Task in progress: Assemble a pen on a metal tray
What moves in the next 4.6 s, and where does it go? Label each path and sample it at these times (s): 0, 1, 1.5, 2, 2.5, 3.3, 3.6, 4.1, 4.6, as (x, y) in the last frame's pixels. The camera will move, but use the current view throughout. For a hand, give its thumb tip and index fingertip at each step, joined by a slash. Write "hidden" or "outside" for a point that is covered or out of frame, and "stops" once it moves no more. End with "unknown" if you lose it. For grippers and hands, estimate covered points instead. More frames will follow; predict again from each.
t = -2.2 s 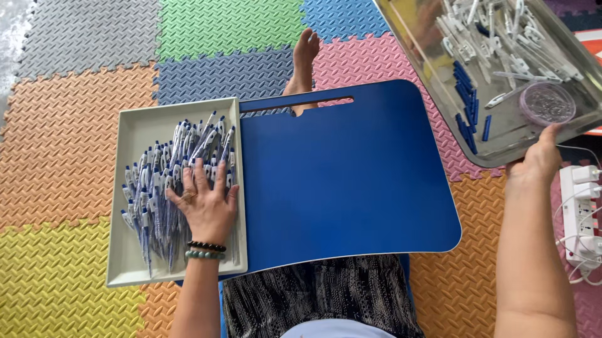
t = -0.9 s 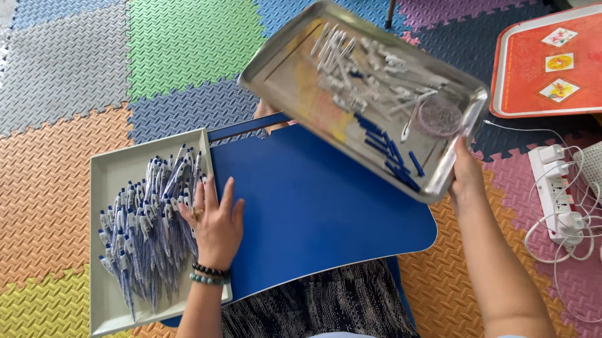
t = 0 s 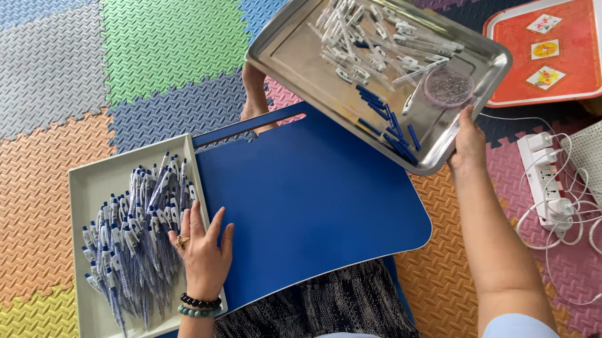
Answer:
steel tray of pen parts: (378, 68) (338, 181) (322, 187) (311, 191) stops
clear pen barrel with white clip: (420, 71) (420, 71) (420, 71) (420, 71) (420, 71) (343, 156) (297, 205) (289, 216) (288, 218)
left hand: (231, 228)/(224, 211) (228, 226)/(224, 210) (216, 253)/(220, 231) (216, 266)/(215, 242) (209, 262)/(205, 237) (205, 257)/(202, 230) (267, 229)/(263, 212) (291, 218)/(287, 204) (290, 216)/(287, 201)
right hand: (469, 104)/(454, 113) (446, 160)/(428, 170) (420, 146)/(415, 156) (404, 139)/(403, 144) (397, 151)/(404, 147) (337, 166)/(337, 164) (304, 231)/(303, 229) (365, 139)/(359, 134) (368, 139)/(370, 136)

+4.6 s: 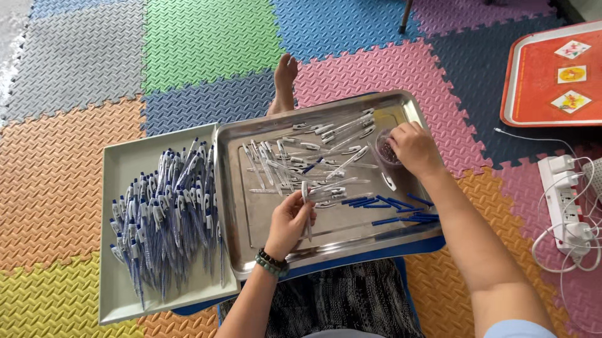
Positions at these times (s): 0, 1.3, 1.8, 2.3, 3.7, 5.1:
clear pen barrel with white clip: (307, 207) (300, 211) (297, 207) (275, 201) (283, 202) (277, 202)
small metal spring: hidden (393, 141) (308, 196) (308, 194) (313, 194) hidden
right hand: (390, 141)/(392, 138) (391, 139)/(399, 136) (312, 211)/(311, 205) (309, 208)/(312, 177) (320, 200)/(317, 170) (393, 146)/(396, 135)

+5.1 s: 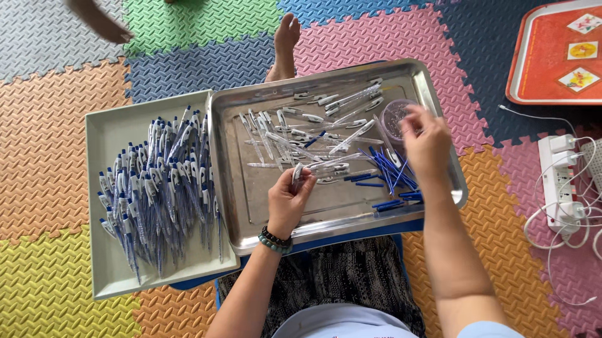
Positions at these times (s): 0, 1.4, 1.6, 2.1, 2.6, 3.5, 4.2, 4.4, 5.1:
steel tray of pen parts: (334, 155) (334, 155) (334, 155) (341, 167) (351, 187) (346, 196) stops
clear pen barrel with white clip: (295, 180) (307, 183) (305, 187) (301, 195) (302, 202) (306, 209) (320, 223) stops
thin blue ink refill: hidden hidden hidden hidden hidden (372, 189) (352, 191) (346, 195) (322, 223)
left hand: (313, 180)/(308, 174) (305, 182)/(314, 169) (305, 180)/(314, 169) (300, 188)/(308, 176) (300, 198)/(306, 185) (304, 204)/(304, 188) (320, 220)/(325, 203) stops
right hand: (402, 121)/(407, 109) (313, 164)/(318, 158) (320, 168)/(320, 164) (322, 254)/(327, 240) (325, 269)/(326, 261) (370, 185)/(374, 180) (360, 180)/(373, 163) (354, 184)/(363, 168) (329, 205)/(328, 197)

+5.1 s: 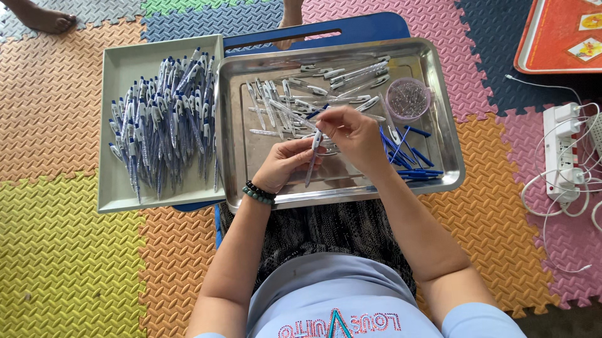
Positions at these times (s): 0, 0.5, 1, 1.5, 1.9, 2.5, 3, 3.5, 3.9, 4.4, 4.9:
thin blue ink refill: (313, 150) (305, 154) (306, 158) (309, 160) (313, 162) (312, 162) (305, 158) (304, 157) (304, 157) (305, 156) (312, 152)
blue pen plunger: (419, 131) (417, 131) (415, 131) (423, 112) (333, 120) (330, 120) (329, 134) (338, 132) (328, 118) (326, 117) (312, 116)
left hand: (314, 152)/(320, 139) (301, 145)/(308, 128) (301, 143)/(298, 114) (305, 150)/(307, 120) (314, 157)/(317, 132) (315, 155)/(318, 133) (310, 151)/(314, 132) (313, 149)/(319, 134) (309, 149)/(316, 132) (311, 148)/(314, 129) (309, 148)/(310, 127)
right hand: (318, 125)/(318, 116) (368, 117)/(364, 104) (422, 127)/(422, 123) (427, 115)/(430, 106) (335, 119)/(341, 104) (324, 127)/(330, 104) (329, 136)/(328, 128) (325, 143)/(326, 129) (322, 119)/(325, 107) (322, 115)/(322, 105) (306, 115)/(301, 104)

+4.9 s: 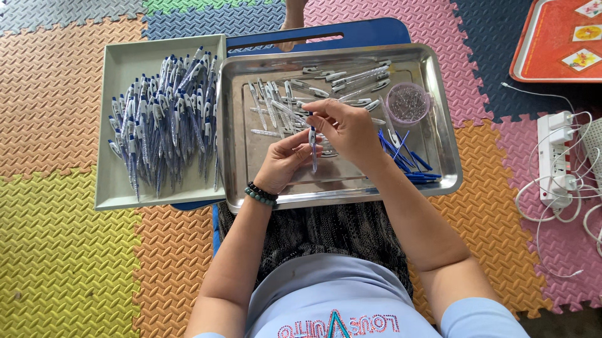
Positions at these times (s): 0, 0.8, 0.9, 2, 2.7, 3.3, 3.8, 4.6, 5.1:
clear pen barrel with white clip: (313, 148) (311, 149) (311, 150) (308, 153) (308, 157) stops
thin blue ink refill: (313, 153) (311, 154) (310, 155) (307, 157) (307, 162) stops
blue pen plunger: (311, 118) (313, 116) (317, 117) (316, 123) (319, 128) hidden hidden (319, 131) hidden
left hand: (311, 148)/(312, 127) (310, 147)/(311, 128) (310, 146)/(311, 129) (311, 144)/(312, 128) (313, 148)/(315, 133) (313, 151)/(315, 136) (311, 152)/(314, 137) (311, 150)/(315, 135) (312, 154)/(315, 140)
right hand: (310, 116)/(305, 104) (314, 115)/(308, 105) (316, 114)/(308, 105) (317, 118)/(317, 116) (321, 123)/(320, 126) (319, 119)/(322, 127) (318, 121)/(319, 125) (319, 128)/(315, 99) (317, 131)/(318, 125)

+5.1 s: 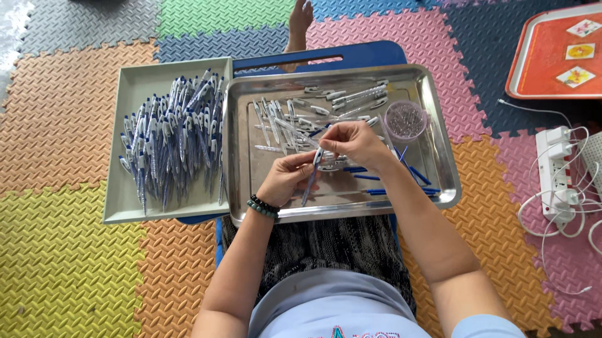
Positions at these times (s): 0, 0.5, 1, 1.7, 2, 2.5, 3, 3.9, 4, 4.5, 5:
clear pen barrel with white clip: (312, 175) (313, 180) (308, 169) (309, 168) (286, 157) (198, 140) hidden hidden hidden hidden hidden
clear pen barrel with white clip: hidden hidden hidden (271, 148) (271, 148) (271, 148) (270, 148) (302, 156) (303, 156) (307, 158) (316, 155)
small metal spring: hidden hidden hidden hidden hidden hidden hidden hidden (397, 124) (403, 116) (331, 132)
left hand: (314, 169)/(317, 154) (316, 174)/(320, 159) (310, 162)/(314, 149) (313, 169)/(316, 149) (291, 158)/(289, 131) (206, 141)/(204, 124) (310, 160)/(309, 150) (301, 138)/(307, 128) (304, 142)/(308, 129) (312, 148)/(316, 137) (313, 151)/(323, 145)
right hand: (318, 146)/(319, 140) (321, 150)/(327, 150) (318, 140)/(320, 143) (322, 138)/(328, 143) (335, 134)/(336, 130) (390, 129)/(391, 127) (414, 128)/(416, 127) (402, 121)/(404, 117) (399, 124)/(401, 117) (407, 119)/(405, 111) (329, 133)/(334, 126)

